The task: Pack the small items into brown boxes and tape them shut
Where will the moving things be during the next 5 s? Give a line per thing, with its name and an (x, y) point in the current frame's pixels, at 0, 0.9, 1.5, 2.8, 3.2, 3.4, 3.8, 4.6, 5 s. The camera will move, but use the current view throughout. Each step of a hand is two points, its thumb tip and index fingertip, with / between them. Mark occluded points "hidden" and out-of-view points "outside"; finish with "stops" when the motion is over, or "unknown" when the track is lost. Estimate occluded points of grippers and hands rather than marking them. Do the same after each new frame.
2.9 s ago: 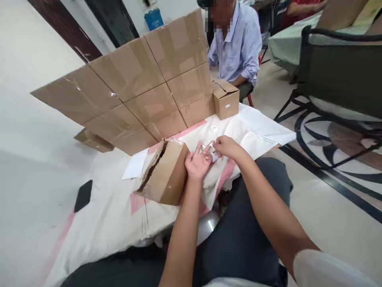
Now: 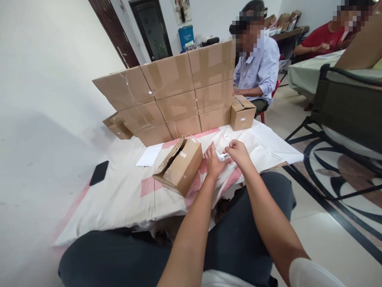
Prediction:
left hand: (230, 159)/(213, 142) (227, 158)/(214, 142) (228, 160)/(217, 144) (227, 158)/(216, 143) (220, 153)/(214, 143) (222, 154)/(214, 143) (226, 156)/(215, 143) (229, 159)/(215, 143) (231, 158)/(212, 144)
right hand: (225, 151)/(231, 148) (229, 160)/(234, 161) (226, 156)/(227, 161) (226, 157)/(231, 159) (227, 159)/(229, 160) (226, 159)/(229, 160) (224, 159)/(229, 161) (225, 162)/(229, 163) (226, 162)/(229, 163)

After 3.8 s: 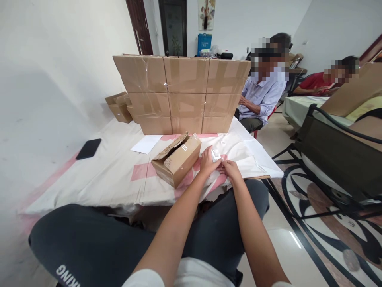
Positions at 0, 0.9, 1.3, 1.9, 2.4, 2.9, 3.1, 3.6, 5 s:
left hand: (220, 160)/(213, 145) (222, 162)/(213, 146) (224, 162)/(209, 146) (222, 161)/(209, 148) (221, 161)/(210, 148) (222, 162)/(209, 147) (223, 163)/(210, 147) (221, 168)/(211, 149) (166, 183)/(173, 177)
right hand: (218, 161)/(222, 164) (219, 164)/(222, 166) (219, 165)/(221, 166) (217, 163)/(217, 166) (216, 164)/(217, 164) (219, 163)/(219, 170) (219, 165)/(221, 170) (213, 173)/(218, 177) (172, 147)/(171, 150)

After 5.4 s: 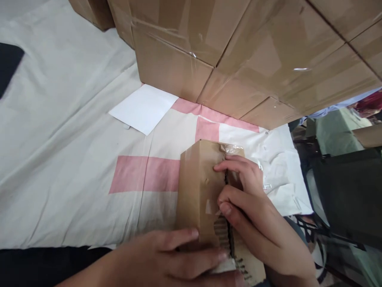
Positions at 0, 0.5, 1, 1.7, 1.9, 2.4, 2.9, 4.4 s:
brown cardboard box with torn flaps: (217, 209) (216, 208) (220, 211) (219, 215) (219, 215) (214, 216) (212, 216) (216, 213)
strip of clear tape: (213, 207) (209, 209) (215, 206) (227, 208) (228, 209) (225, 206) (224, 207) (216, 206)
left hand: outside/(224, 286) (188, 274)/(199, 234) (187, 265)/(201, 233) (186, 260)/(201, 230) (185, 259)/(200, 230) (182, 256)/(195, 229) (180, 261)/(193, 228) (183, 247)/(195, 232)
right hand: (225, 202)/(225, 214) (218, 205)/(217, 211) (232, 196)/(242, 210) (247, 200)/(264, 219) (257, 200)/(263, 219) (257, 212)/(255, 216) (258, 211)/(252, 214) (231, 202)/(239, 147)

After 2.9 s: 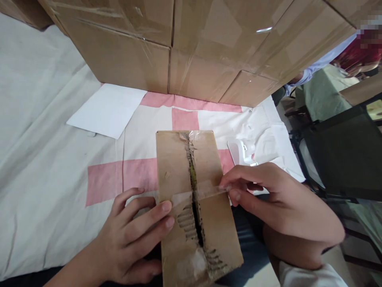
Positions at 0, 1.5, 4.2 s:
brown cardboard box with torn flaps: (196, 206) (197, 203) (166, 204)
strip of clear tape: (198, 195) (190, 197) (182, 196)
left hand: (156, 259)/(171, 223) (163, 243)/(175, 227) (82, 146)/(89, 139)
right hand: (229, 193)/(223, 197) (201, 190)/(206, 130) (189, 176)/(183, 172)

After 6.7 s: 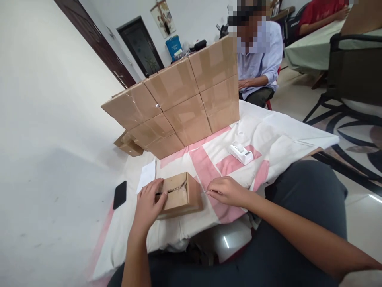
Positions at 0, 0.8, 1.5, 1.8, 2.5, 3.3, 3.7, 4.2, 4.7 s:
brown cardboard box with torn flaps: (174, 195) (179, 203) (181, 206) (182, 205) (181, 205) (182, 206) (179, 205) (180, 202) (180, 199)
small blue-edged sticker label: (207, 191) (200, 210) (202, 212) (202, 211) (208, 215) hidden hidden (204, 207) (212, 222)
left hand: (165, 190)/(164, 181) (170, 196)/(171, 184) (171, 198)/(172, 186) (172, 198)/(173, 185) (172, 197)/(173, 185) (172, 197)/(173, 185) (171, 198)/(173, 185) (168, 195)/(169, 188) (204, 223)/(207, 224)
right hand: (207, 193)/(210, 196) (201, 211)/(204, 211) (201, 214)/(209, 204) (201, 208)/(211, 198) (202, 211)/(203, 195) (207, 218)/(210, 215) (207, 210)/(205, 213) (204, 209)/(206, 212) (210, 219)/(213, 225)

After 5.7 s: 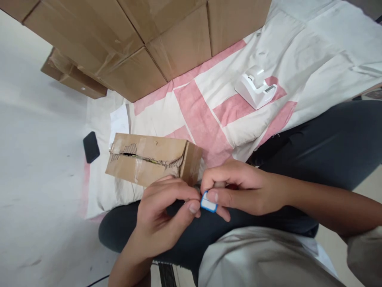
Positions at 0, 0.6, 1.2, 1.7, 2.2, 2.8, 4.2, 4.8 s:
brown cardboard box with torn flaps: (154, 162) (154, 162) (154, 162) (154, 162) (154, 162) (153, 160) (163, 161) (166, 113)
strip of clear tape: (139, 167) (139, 167) hidden hidden hidden hidden hidden (138, 91)
small blue-edged sticker label: (209, 203) (209, 202) (200, 170) (194, 172) (194, 172) (193, 172) hidden hidden
left hand: (199, 200)/(201, 208) (210, 209)/(199, 205) (146, 177)/(142, 188) (160, 170)/(156, 178) (175, 173)/(167, 179) (182, 173)/(177, 180) (186, 175)/(170, 178) (192, 154)/(187, 161)
right hand: (206, 202)/(210, 210) (204, 195)/(207, 207) (203, 171)/(199, 169) (198, 175)/(199, 176) (194, 171)/(203, 170) (190, 168)/(198, 153) (190, 171)/(186, 144) (200, 148)/(198, 113)

